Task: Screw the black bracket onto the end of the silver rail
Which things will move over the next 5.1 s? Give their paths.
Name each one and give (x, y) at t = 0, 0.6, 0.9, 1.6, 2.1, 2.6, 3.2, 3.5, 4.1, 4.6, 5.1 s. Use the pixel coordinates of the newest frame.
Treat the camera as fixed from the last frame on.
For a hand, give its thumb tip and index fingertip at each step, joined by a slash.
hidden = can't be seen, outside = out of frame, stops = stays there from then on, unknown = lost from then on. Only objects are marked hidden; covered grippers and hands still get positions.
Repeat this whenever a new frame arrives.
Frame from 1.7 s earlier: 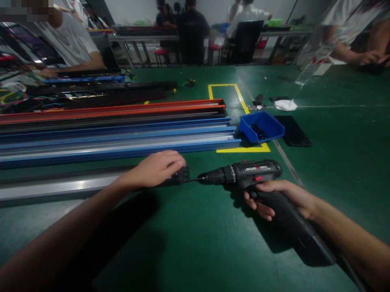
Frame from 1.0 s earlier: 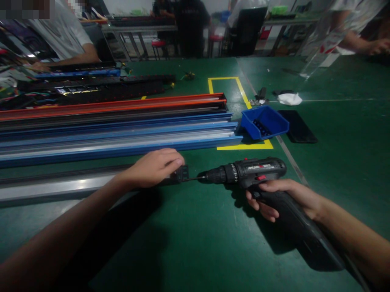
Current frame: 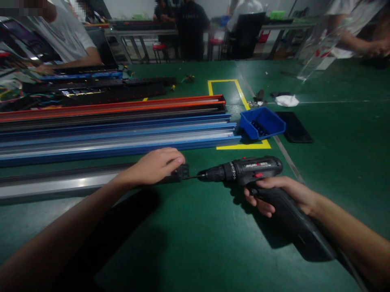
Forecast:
right hand: (257, 184)/(247, 194) (256, 184)/(246, 194) (256, 184)/(246, 194) (257, 185)/(245, 194) (258, 187)/(246, 195) (259, 193)/(244, 197) (258, 192)/(247, 198) (259, 192)/(247, 198) (259, 191)/(246, 197) (259, 189)/(246, 195) (258, 187)/(247, 194)

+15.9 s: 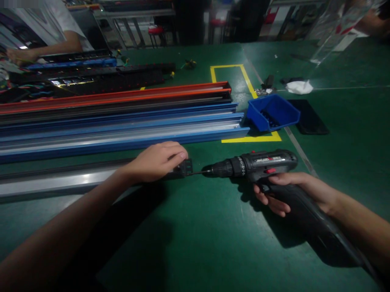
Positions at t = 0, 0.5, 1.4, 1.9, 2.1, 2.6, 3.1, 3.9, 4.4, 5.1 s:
black cordless drill: (270, 170) (271, 169) (271, 171) (274, 175) (275, 175) (274, 175) (275, 176) (273, 174) stops
right hand: (270, 180)/(257, 191) (269, 180)/(257, 191) (272, 187)/(253, 190) (273, 193)/(260, 198) (274, 194)/(262, 199) (273, 194)/(264, 199) (273, 194)/(264, 199) (271, 191)/(258, 197) (271, 190)/(258, 196) (270, 187)/(256, 193)

